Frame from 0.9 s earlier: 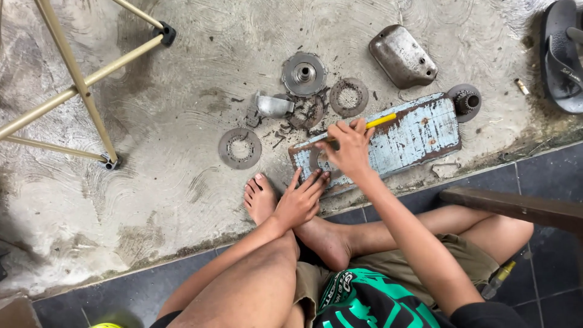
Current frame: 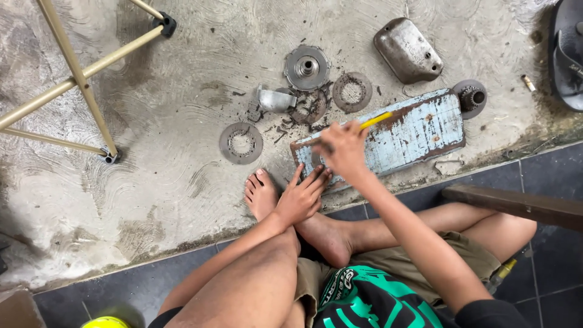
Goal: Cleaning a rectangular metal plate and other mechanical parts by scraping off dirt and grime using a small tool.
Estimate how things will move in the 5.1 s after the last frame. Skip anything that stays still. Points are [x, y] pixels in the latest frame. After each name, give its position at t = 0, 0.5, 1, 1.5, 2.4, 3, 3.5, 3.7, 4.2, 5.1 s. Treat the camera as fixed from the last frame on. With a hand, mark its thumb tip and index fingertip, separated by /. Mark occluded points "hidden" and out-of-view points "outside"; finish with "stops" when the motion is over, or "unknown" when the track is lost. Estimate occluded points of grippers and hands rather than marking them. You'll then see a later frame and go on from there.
yellow-handled scraper knife: [357, 128] [351, 131] [346, 117] [348, 111] [341, 116] [346, 111] [336, 118] [334, 114] [325, 129] [338, 125]
right hand: [312, 144]/[326, 140] [313, 152]/[324, 147] [307, 157]/[318, 149] [313, 156]/[319, 145] [314, 157]/[317, 145] [312, 158]/[317, 146] [310, 158]/[312, 145] [311, 156]/[311, 142] [311, 157]/[311, 147] [313, 163]/[316, 151]

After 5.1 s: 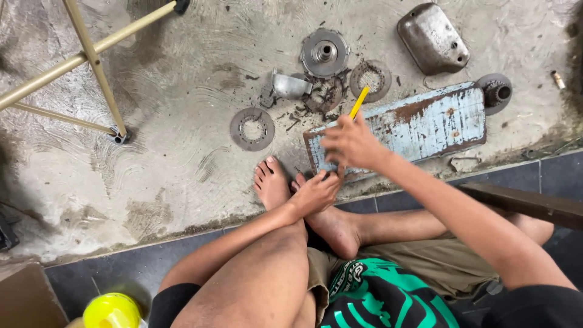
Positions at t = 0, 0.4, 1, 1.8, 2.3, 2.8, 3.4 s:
yellow-handled scraper knife: [352, 117] [358, 117] [407, 134] [413, 162] [407, 157] [412, 149] [367, 116]
flat metal ring disc: [342, 154] [343, 153] [349, 147] [350, 145] [349, 144] [349, 143] [342, 150]
left hand: [336, 187]/[337, 174] [337, 186]/[340, 173] [334, 188]/[343, 169] [338, 159]/[333, 131] [346, 164]/[332, 135] [347, 183]/[339, 158] [336, 185]/[337, 162]
right hand: [324, 154]/[328, 142] [323, 148]/[333, 136] [378, 125]/[386, 129] [375, 161]/[400, 152] [367, 158]/[389, 148] [366, 148]/[386, 140] [324, 145]/[339, 140]

